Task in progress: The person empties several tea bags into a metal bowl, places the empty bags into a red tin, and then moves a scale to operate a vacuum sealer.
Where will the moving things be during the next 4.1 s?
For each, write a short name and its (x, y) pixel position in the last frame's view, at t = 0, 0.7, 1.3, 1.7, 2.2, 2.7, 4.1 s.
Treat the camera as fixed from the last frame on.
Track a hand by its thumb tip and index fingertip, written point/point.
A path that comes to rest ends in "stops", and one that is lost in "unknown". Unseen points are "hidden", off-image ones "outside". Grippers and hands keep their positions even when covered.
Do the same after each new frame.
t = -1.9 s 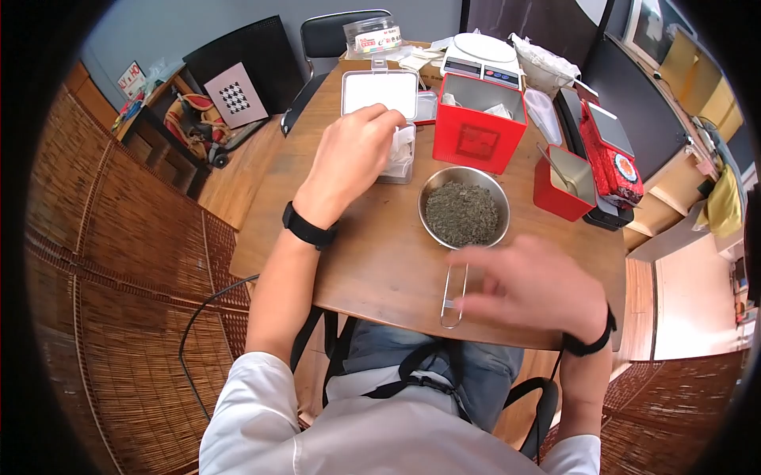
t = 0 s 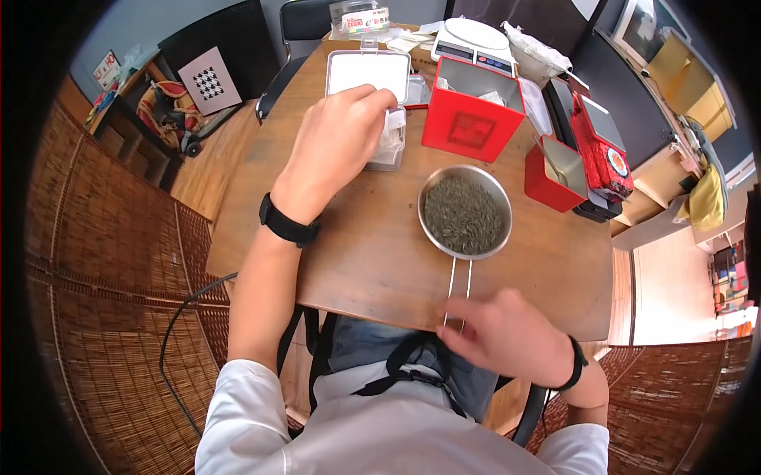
white drawstring tea bag: (445, 84) (445, 84) (445, 84) (445, 84) (445, 84) hidden (488, 130)
left hand: (379, 110)/(387, 105) (384, 113)/(393, 108) (386, 118)/(395, 113) (393, 117)/(398, 113) (428, 77)/(432, 72) (452, 83)/(457, 71) (509, 69)/(517, 56)
right hand: (450, 327)/(456, 318) (449, 319)/(455, 313) (454, 320)/(458, 305) (538, 104)/(541, 106) (516, 120)/(514, 116) (517, 125)/(517, 120) (506, 127)/(506, 125)

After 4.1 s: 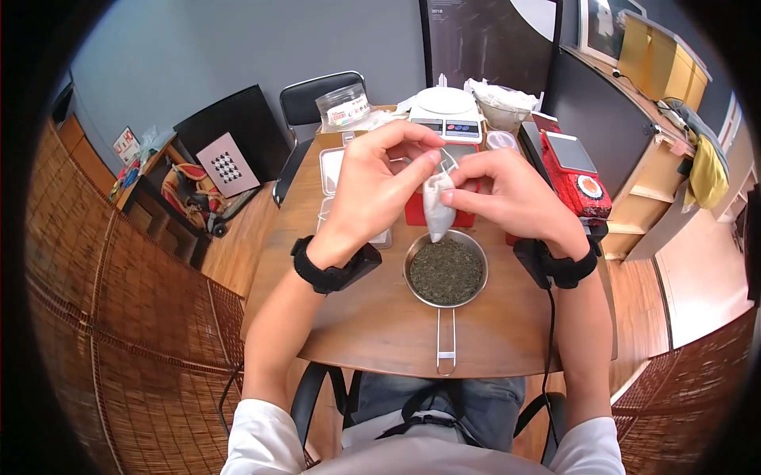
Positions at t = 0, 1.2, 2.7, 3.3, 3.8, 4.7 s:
white drawstring tea bag: (438, 207) (446, 249) (463, 251) (470, 216) (468, 242) (467, 236)
left hand: (435, 156)/(440, 141) (446, 234)/(451, 227) (449, 245)/(443, 240) (434, 224)/(434, 216) (414, 203)/(417, 190) (419, 210)/(420, 196)
right hand: (446, 203)/(452, 198) (478, 234)/(468, 218) (475, 255)/(468, 234) (479, 239)/(474, 209) (476, 250)/(464, 219) (475, 247)/(463, 222)

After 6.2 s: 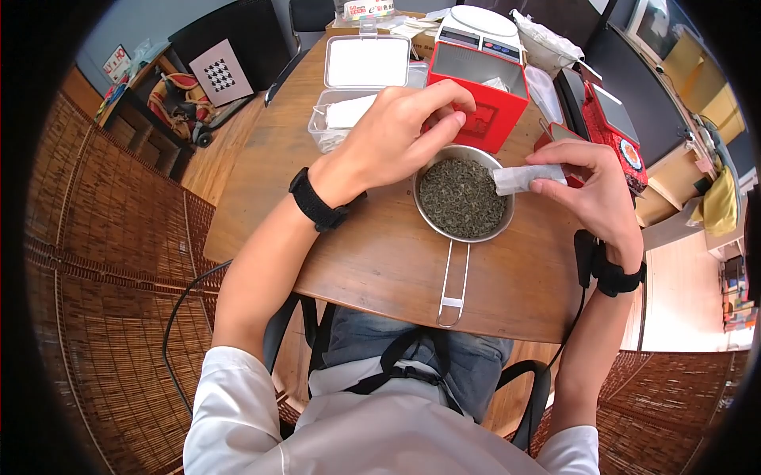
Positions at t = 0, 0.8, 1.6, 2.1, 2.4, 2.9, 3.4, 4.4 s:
white drawstring tea bag: (528, 179) (493, 194) (490, 156) (516, 163) (511, 165) (509, 160) (501, 162) (495, 151)
left hand: (457, 117)/(466, 110) (458, 120)/(467, 112) (462, 124)/(469, 112) (462, 125)/(469, 115) (465, 128)/(471, 118) (458, 152)/(499, 129) (475, 158)/(489, 144) (476, 163)/(484, 144)
right hand: (535, 186)/(531, 160) (503, 195)/(494, 169) (502, 160)/(497, 136) (526, 159)/(525, 141) (519, 158)/(517, 138) (523, 159)/(517, 126) (519, 164)/(506, 127) (524, 146)/(526, 129)

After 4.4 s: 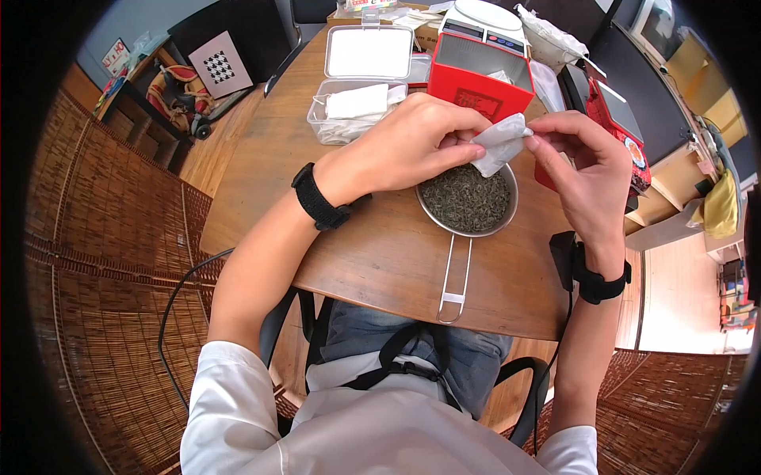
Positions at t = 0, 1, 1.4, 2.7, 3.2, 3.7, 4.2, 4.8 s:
white drawstring tea bag: (499, 144) (488, 166) (485, 158) (497, 138) (504, 144) (500, 139) (506, 138) (505, 151)
left hand: (480, 156)/(488, 136) (485, 128)/(482, 125) (487, 128)/(480, 121) (483, 137)/(481, 126) (483, 142)/(482, 133) (484, 139)/(479, 130) (481, 132)/(482, 128) (482, 151)/(483, 144)
right hand: (530, 140)/(532, 123) (516, 150)/(515, 137) (516, 147)/(517, 135) (525, 135)/(526, 129) (526, 139)/(529, 135) (530, 135)/(532, 133) (527, 149)/(527, 117) (521, 160)/(515, 132)

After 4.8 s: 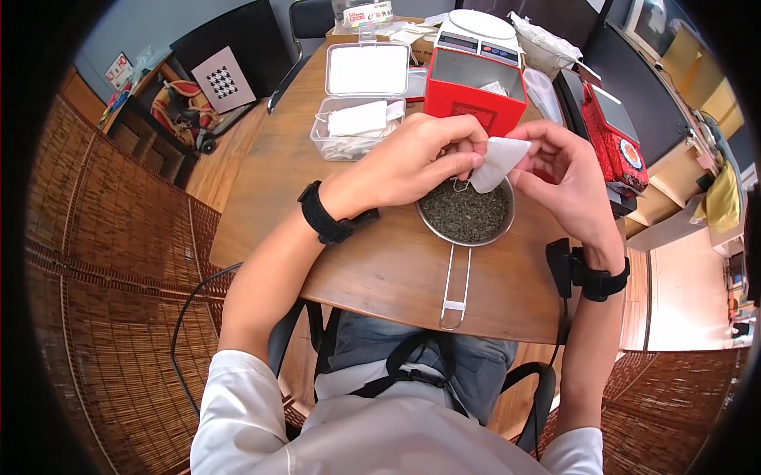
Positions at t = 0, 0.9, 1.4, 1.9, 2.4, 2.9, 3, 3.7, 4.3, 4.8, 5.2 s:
white drawstring tea bag: (498, 162) (368, 100) hidden hidden hidden hidden hidden hidden hidden hidden hidden
metal spoon: hidden hidden hidden hidden (552, 131) (535, 143) (532, 146) (504, 167) (520, 164) (491, 167) (509, 152)
left hand: (477, 163)/(477, 156) (355, 89)/(355, 83) (366, 121)/(378, 121) (409, 102)/(402, 102) (417, 116)/(411, 116) (419, 121)/(411, 120) (417, 120)/(409, 119) (417, 123)/(409, 120) stops
right hand: (514, 170)/(508, 143) (521, 161)/(516, 150) (525, 162)/(521, 158) (579, 129)/(575, 127) (562, 136)/(569, 120) (563, 133)/(565, 131) (583, 121)/(587, 122) (538, 129)/(526, 139) (550, 123)/(545, 138) (521, 125)/(514, 144) (542, 117)/(535, 134)

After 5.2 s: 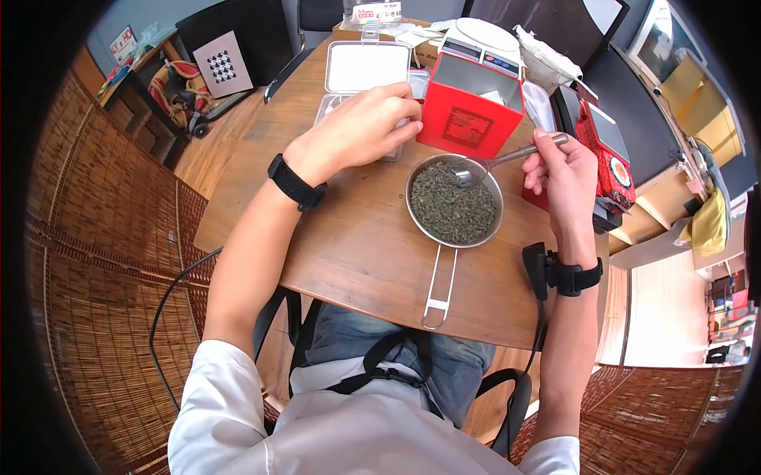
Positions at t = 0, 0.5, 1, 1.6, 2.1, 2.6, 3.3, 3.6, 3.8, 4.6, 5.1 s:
white drawstring tea bag: (492, 97) (492, 97) (492, 97) (492, 97) (492, 97) (492, 97) (492, 97) (492, 97) (492, 97) (494, 100) (502, 83)
metal spoon: (503, 159) (519, 175) (524, 152) (510, 169) (518, 175) (499, 180) (613, 152) (603, 170) (591, 177) (622, 194) (622, 194)
left hand: (417, 128)/(412, 121) (417, 128)/(413, 121) (416, 128)/(412, 122) (417, 128)/(409, 123) (416, 128)/(411, 122) (417, 129)/(411, 124) (417, 127)/(409, 122) (428, 132)/(420, 130) (428, 134)/(424, 133) (495, 93)/(504, 94) (502, 65)/(499, 61)
right hand: (539, 129)/(530, 144) (550, 138)/(544, 154) (556, 130)/(546, 138) (544, 136)/(537, 148) (552, 137)/(545, 149) (535, 140)/(527, 150) (643, 145)/(632, 145) (604, 158)/(601, 166) (585, 178)/(589, 187) (602, 163)/(605, 174) (600, 157)/(598, 162)

